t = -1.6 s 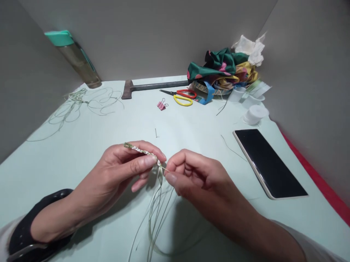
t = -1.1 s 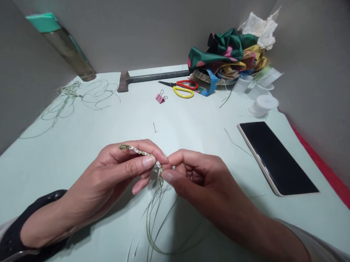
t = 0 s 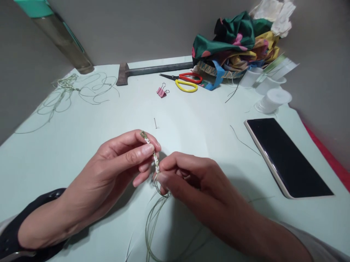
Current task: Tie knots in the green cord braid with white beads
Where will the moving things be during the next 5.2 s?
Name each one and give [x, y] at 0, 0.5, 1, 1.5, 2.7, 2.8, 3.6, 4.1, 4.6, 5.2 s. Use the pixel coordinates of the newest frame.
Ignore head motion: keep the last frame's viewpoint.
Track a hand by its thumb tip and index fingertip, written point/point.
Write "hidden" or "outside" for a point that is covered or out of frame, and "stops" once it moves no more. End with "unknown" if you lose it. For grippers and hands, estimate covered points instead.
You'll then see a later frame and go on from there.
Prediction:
green cord braid with white beads: [157, 169] [153, 167] [155, 161] [155, 162] [158, 134] [158, 134] [157, 139] [158, 144] [158, 155] [153, 155]
left hand: [175, 146]/[161, 154] [171, 155]/[152, 161] [164, 139]/[162, 149] [160, 141]/[157, 142] [158, 116]/[157, 118] [158, 117]/[156, 118] [163, 123]/[158, 126] [160, 127]/[156, 123] [165, 155]/[158, 162] [147, 207]/[138, 212]
right hand: [148, 181]/[157, 193] [163, 177]/[169, 190] [153, 171]/[161, 181] [155, 174]/[164, 186] [154, 146]/[155, 152] [154, 145]/[155, 151] [153, 147]/[154, 154] [160, 174]/[159, 187] [159, 210]/[159, 232] unknown

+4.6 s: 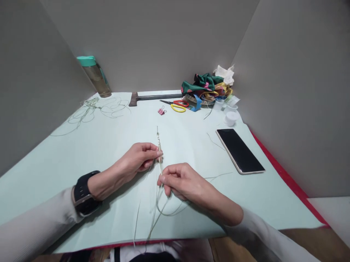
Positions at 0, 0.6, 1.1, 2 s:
left hand: [164, 150]/[159, 156] [154, 173]/[146, 183] [138, 159]/[138, 165] [155, 148]/[154, 154]

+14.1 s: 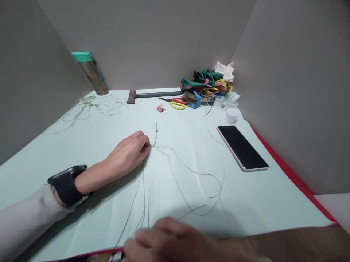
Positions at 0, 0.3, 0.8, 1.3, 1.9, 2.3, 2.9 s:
left hand: [151, 150]/[148, 148] [152, 150]/[147, 151] [154, 142]/[148, 150] [157, 142]/[151, 148] [156, 141]/[152, 152] [156, 146]/[153, 148] [153, 142]/[154, 148]

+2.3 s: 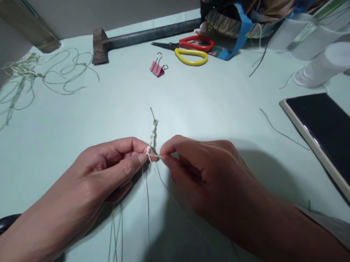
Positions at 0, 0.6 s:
left hand: [156, 161]/[150, 161] [149, 150]/[153, 153]
right hand: [166, 159]/[168, 176] [173, 158]/[183, 177]

